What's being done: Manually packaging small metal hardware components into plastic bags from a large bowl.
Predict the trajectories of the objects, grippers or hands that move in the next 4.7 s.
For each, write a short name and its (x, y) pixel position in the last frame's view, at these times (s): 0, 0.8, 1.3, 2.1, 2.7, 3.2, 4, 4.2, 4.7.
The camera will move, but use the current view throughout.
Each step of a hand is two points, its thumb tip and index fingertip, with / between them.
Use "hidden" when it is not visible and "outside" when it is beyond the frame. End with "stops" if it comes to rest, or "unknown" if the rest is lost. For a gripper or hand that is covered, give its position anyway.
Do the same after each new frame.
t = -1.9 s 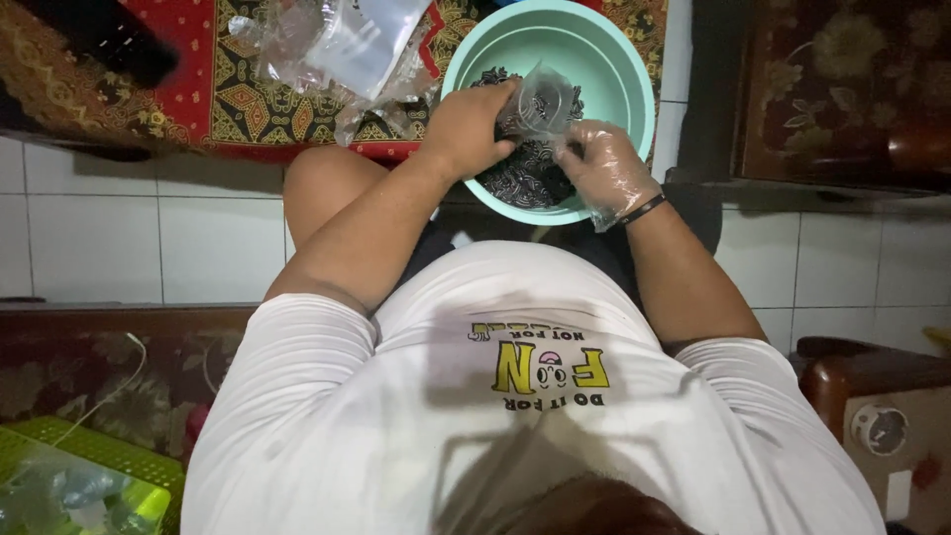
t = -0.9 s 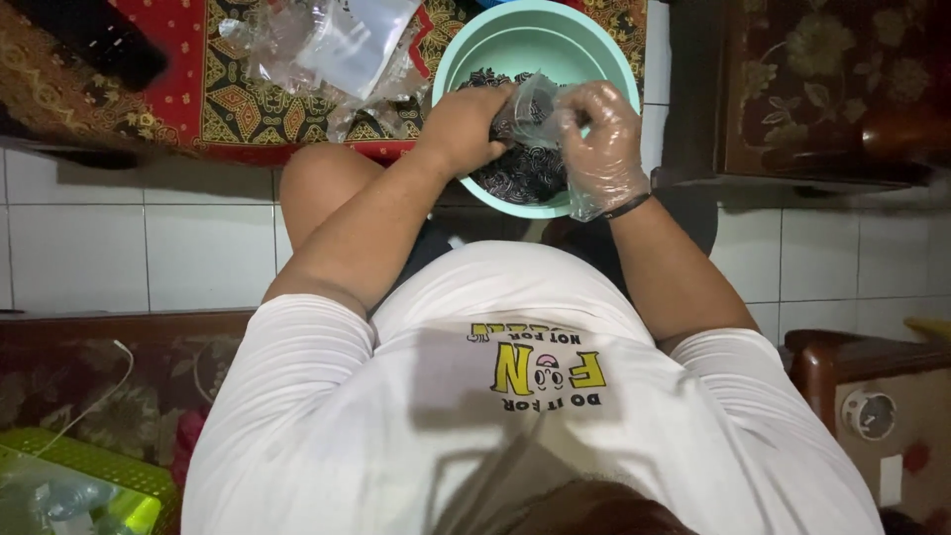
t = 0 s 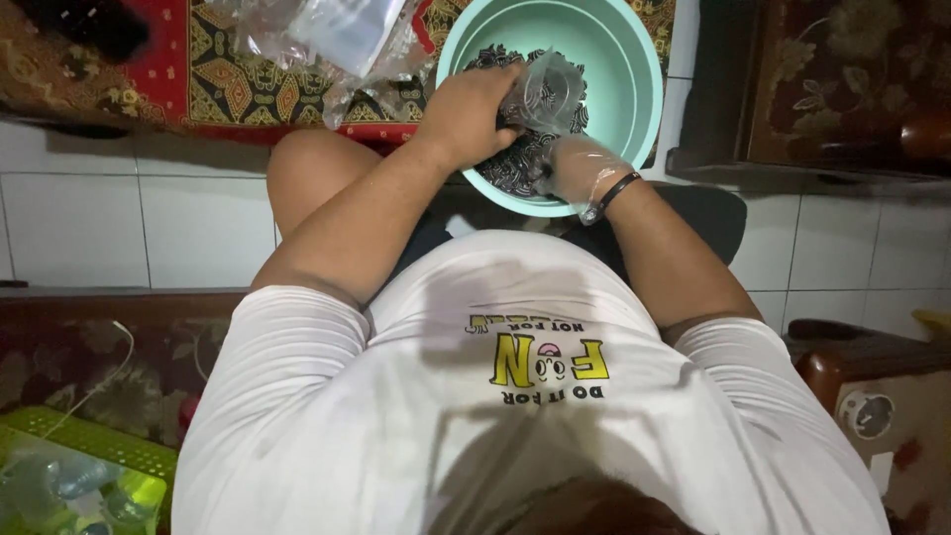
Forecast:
left hand: (517, 136)/(523, 66) (514, 145)/(523, 76) (514, 142)/(521, 70) (514, 142)/(521, 69) (514, 140)/(521, 68) (516, 140)/(520, 69) (518, 139)/(524, 90) stops
right hand: (542, 187)/(562, 187) (617, 90)/(630, 80) (579, 105)/(570, 98) (584, 107)/(575, 96) (583, 110)/(567, 92) (583, 103)/(597, 76) (532, 188)/(534, 177) (545, 188)/(543, 196) (537, 170)/(547, 185)

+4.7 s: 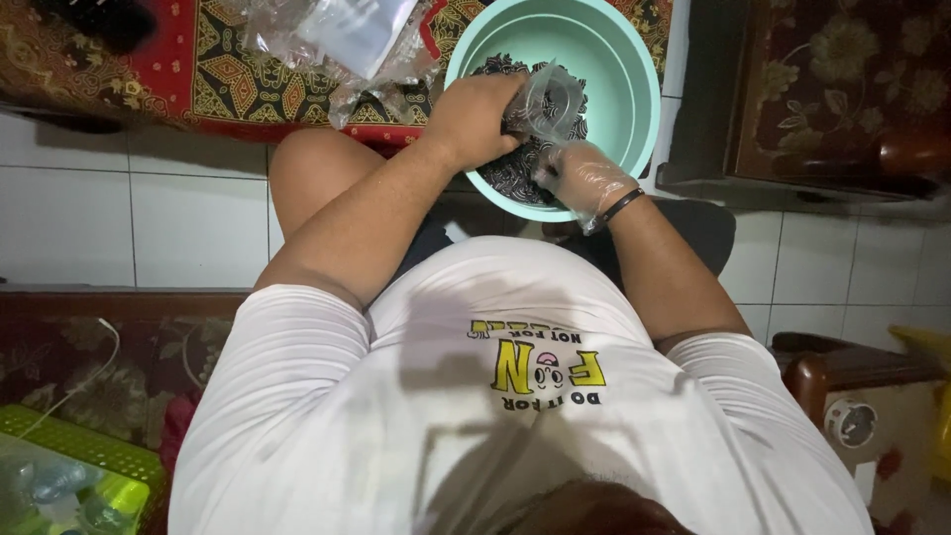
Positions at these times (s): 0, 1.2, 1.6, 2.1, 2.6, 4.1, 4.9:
right hand: (538, 172)/(546, 187) (536, 173)/(543, 179) (538, 171)/(546, 182) (554, 148)/(556, 155) (590, 113)/(584, 111) (573, 121)/(559, 123) (603, 102)/(593, 107)

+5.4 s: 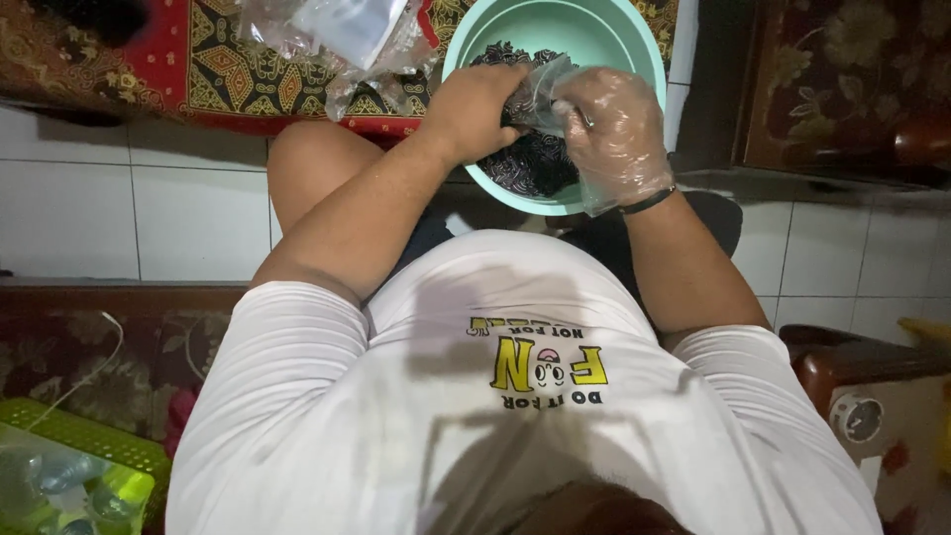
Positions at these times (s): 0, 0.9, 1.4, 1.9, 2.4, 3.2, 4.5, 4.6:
clear plastic bag holding small dark pieces: (535, 95) (544, 100) (534, 101) (544, 103) (540, 99) (536, 94) (567, 95) (559, 85)
left hand: (519, 135)/(530, 68) (521, 131)/(534, 71) (515, 130)/(529, 64) (517, 136)/(532, 66) (516, 132)/(524, 57) (508, 129)/(517, 61) (440, 257)/(453, 248) (458, 249)/(469, 240)
right hand: (562, 97)/(551, 98) (531, 183)/(534, 178) (570, 100)/(564, 97) (565, 97)/(569, 96) (529, 159)/(532, 152) (575, 121)/(566, 120) (566, 93)/(563, 74) (547, 99)/(551, 101)

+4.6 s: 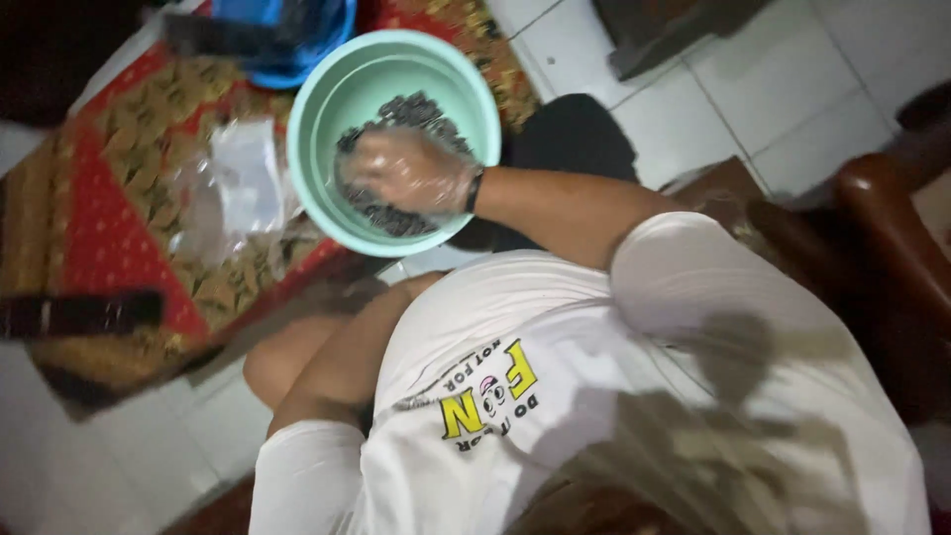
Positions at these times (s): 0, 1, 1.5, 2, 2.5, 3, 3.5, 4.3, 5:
clear plastic bag holding small dark pieces: (357, 166) (369, 160) (365, 166) (350, 188) (362, 178) (362, 181) (370, 182) (373, 176) (370, 172)
left hand: (455, 296)/(465, 280) (437, 288)/(427, 288) (427, 270)/(405, 282) (400, 225)/(305, 159) (391, 195)/(343, 145) (381, 207)/(351, 152) (396, 211)/(351, 153) (396, 200)/(358, 151) (398, 196)/(356, 147)
right hand: (356, 182)/(361, 181) (372, 162)/(366, 164) (363, 181)/(361, 184) (353, 179)/(346, 179) (408, 215)/(416, 186) (422, 219)/(438, 213) (371, 157)/(360, 154) (429, 225)/(446, 212) (386, 123)/(378, 125)

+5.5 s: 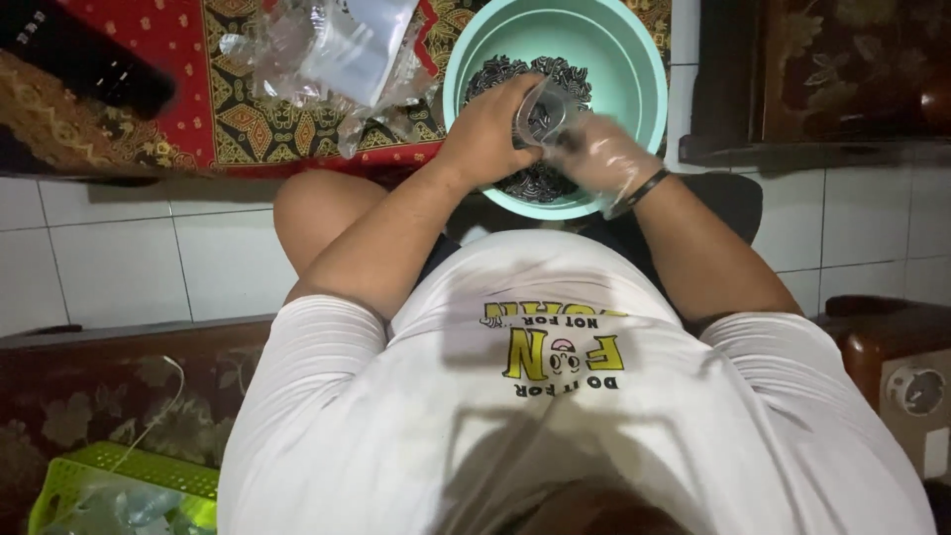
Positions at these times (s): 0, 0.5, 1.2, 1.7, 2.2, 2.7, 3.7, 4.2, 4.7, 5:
right hand: (543, 154)/(539, 146) (542, 165)/(550, 167) (604, 97)/(601, 95) (589, 94)/(596, 76) (533, 186)/(530, 166) (542, 153)/(536, 147) (587, 90)/(582, 88) (552, 189)/(571, 197) (572, 155)/(561, 152) (608, 108)/(611, 115)

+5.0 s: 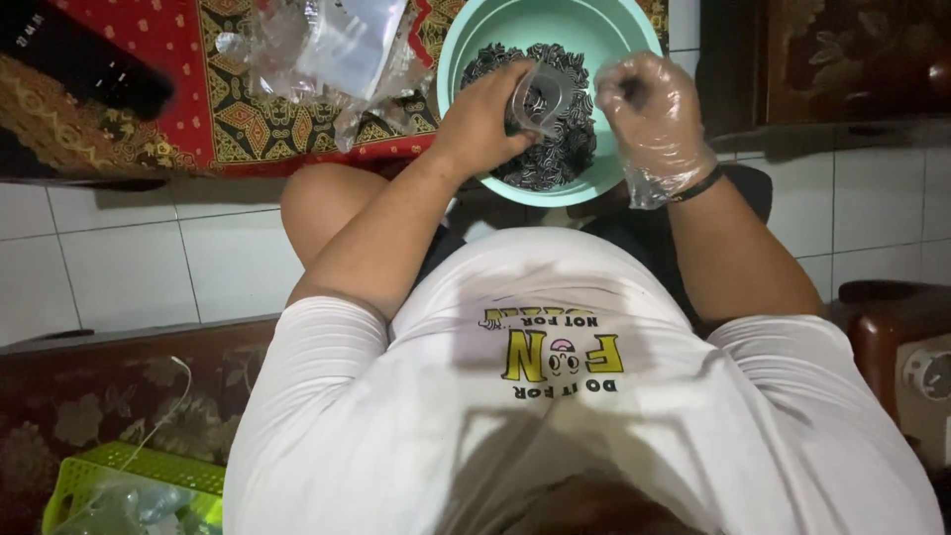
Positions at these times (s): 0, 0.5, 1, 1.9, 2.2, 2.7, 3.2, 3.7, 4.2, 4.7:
left hand: (540, 142)/(535, 67) (538, 148)/(535, 77) (534, 145)/(527, 74) (530, 144)/(522, 69) stops
right hand: (604, 85)/(607, 92) (593, 87)/(588, 89) (533, 178)/(547, 165) (567, 91)/(563, 83) (593, 60)/(589, 66) (560, 163)/(564, 170) (592, 80)/(598, 72) (585, 56)/(579, 52) (554, 140)/(556, 130) (572, 106)/(559, 101)

